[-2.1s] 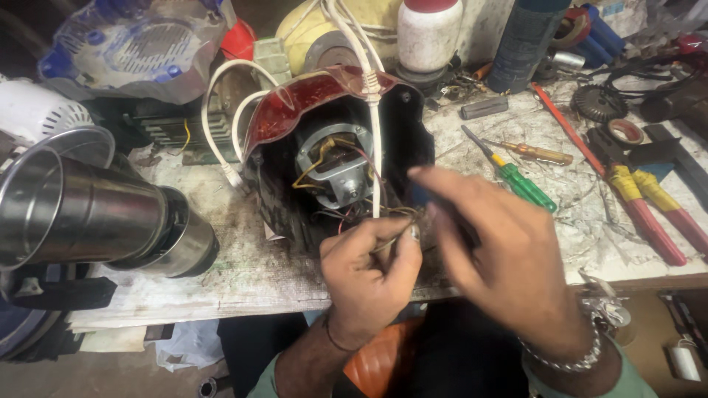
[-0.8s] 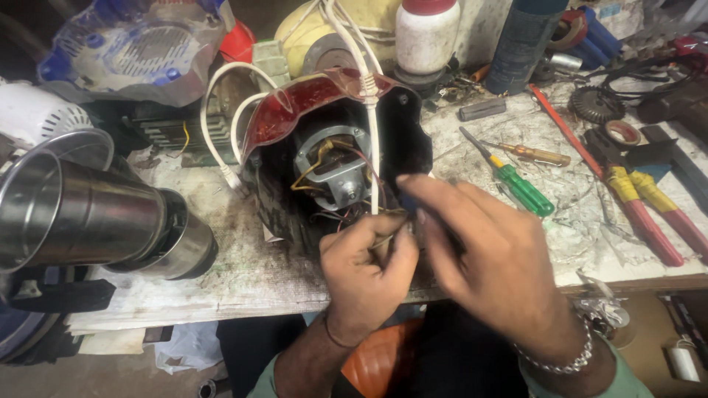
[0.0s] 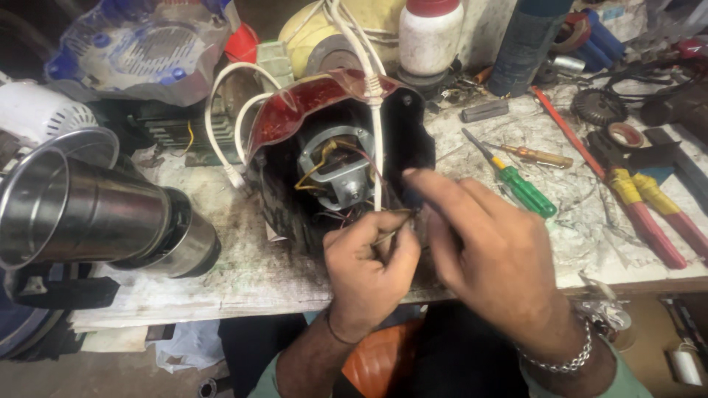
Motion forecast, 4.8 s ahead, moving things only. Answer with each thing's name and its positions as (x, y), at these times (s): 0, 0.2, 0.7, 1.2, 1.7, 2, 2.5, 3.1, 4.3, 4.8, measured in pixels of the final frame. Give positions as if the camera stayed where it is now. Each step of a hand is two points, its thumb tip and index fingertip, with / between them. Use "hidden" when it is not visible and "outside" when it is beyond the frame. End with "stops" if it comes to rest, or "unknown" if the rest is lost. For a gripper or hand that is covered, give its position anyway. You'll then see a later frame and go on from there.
blue handheld tool: (420, 206) (431, 222) (438, 224) (448, 225) (456, 214) (454, 218) (453, 208) (463, 210) (458, 213) (470, 218)
right hand: (435, 216)/(417, 175) (434, 222)/(420, 180) (431, 220)/(417, 178) (436, 221)/(423, 180) (442, 211)/(433, 173) (444, 215)/(433, 176) (443, 211)/(433, 172) (450, 203)/(441, 167) (444, 210)/(436, 172) (457, 210)/(457, 170)

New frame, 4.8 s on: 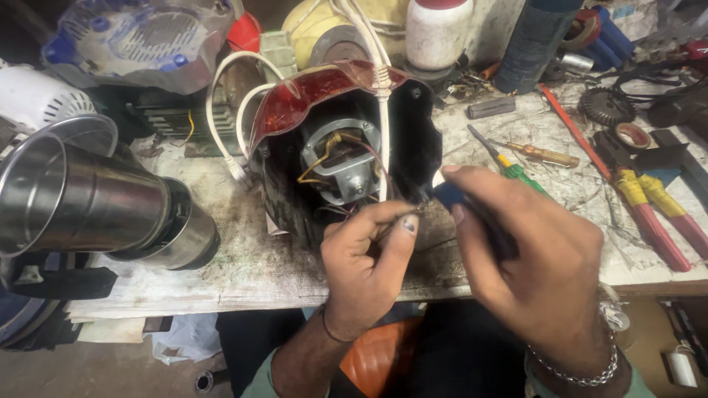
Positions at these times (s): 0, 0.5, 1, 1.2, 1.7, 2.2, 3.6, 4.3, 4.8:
blue handheld tool: (476, 216) (489, 200) (470, 200) (446, 206) (444, 203) (442, 212) (445, 199) (436, 203) (433, 211)
grey-green wire with ring terminal: (389, 226) (411, 210) (399, 192) (405, 197) hidden hidden (418, 204) hidden hidden
left hand: (410, 220)/(413, 211) (403, 216)/(415, 207) (386, 196)/(410, 199) (391, 202)/(412, 200) (409, 212)/(420, 209) (410, 212)/(418, 208) (411, 214)/(425, 193) (406, 214)/(417, 195) (398, 217)/(411, 195)
right hand: (462, 207)/(463, 167) (472, 194)/(476, 151) (453, 193)/(453, 153) (433, 202)/(431, 162) (430, 198)/(428, 164) (429, 208)/(428, 170) (431, 199)/(432, 162) (423, 202)/(429, 166) (423, 203)/(425, 169)

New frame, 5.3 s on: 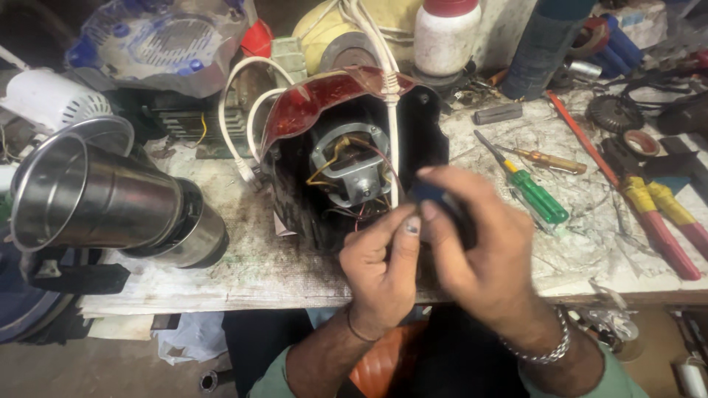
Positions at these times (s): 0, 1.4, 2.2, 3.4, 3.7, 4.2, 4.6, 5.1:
blue handheld tool: (446, 209) (440, 214) (459, 206) (456, 207) (463, 204) (467, 201) (466, 200) (472, 196)
left hand: (414, 219)/(422, 203) (402, 223)/(411, 202) (428, 223)/(437, 203) (426, 227)/(433, 206) (434, 232)/(441, 208) (437, 230)/(442, 202) (436, 226)/(442, 202) (442, 227)/(446, 200)
right hand: (432, 206)/(436, 173) (426, 210)/(430, 177) (442, 200)/(450, 168) (437, 204)/(439, 172) (441, 198)/(447, 166) (445, 196)/(449, 164) stops

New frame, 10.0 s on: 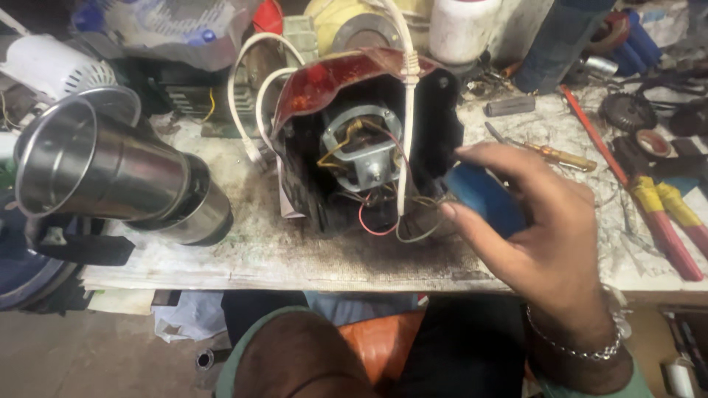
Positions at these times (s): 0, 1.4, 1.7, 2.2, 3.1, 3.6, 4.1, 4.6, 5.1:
blue handheld tool: (486, 197) (485, 196) (489, 194) (496, 167) (462, 196) (462, 198) (536, 175) (665, 130) (672, 129)
reddish-brown motor wire: (403, 153) (403, 153) (399, 152) (393, 150) (400, 153) (398, 153) (399, 153) (405, 169) (405, 169)
right hand: (449, 209)/(468, 153) (449, 209)/(470, 152) (449, 206)/(474, 147) (472, 170)/(485, 126) (445, 197)/(442, 164) (445, 200)/(441, 166) (510, 167)/(532, 127) (639, 162)/(631, 172) (652, 162)/(627, 185)

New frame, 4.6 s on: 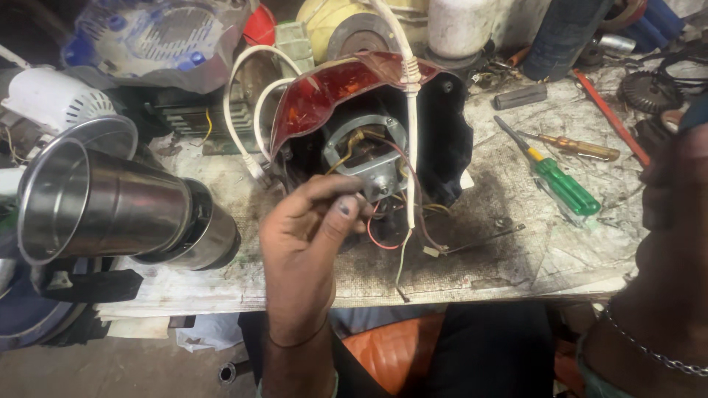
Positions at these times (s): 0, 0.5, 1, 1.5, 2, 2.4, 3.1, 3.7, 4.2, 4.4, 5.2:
blue handheld tool: (697, 113) (704, 112) outside outside (686, 122) (678, 126) (694, 119) stops
grey-green wire with ring terminal: (399, 269) (399, 269) (399, 269) hidden hidden hidden (371, 316) (390, 290) (390, 290) (390, 290) hidden
left hand: (360, 204)/(365, 182) (418, 249)/(448, 220) (424, 246)/(442, 211) (431, 241)/(453, 214) (428, 225)/(436, 207) (426, 224)/(433, 207) (401, 235)/(413, 204) (354, 235)/(370, 217) (362, 254)/(380, 234) (365, 254)/(379, 234) (457, 303)/(470, 262)
right hand: (669, 150)/(660, 160) (683, 149)/(655, 174) outside/(660, 186) (707, 143)/(650, 189) (682, 146)/(634, 178) (660, 157)/(638, 151) (692, 155)/(643, 203) (705, 146)/(649, 197) (695, 155)/(644, 200) (695, 152)/(648, 195) (685, 168)/(645, 199)

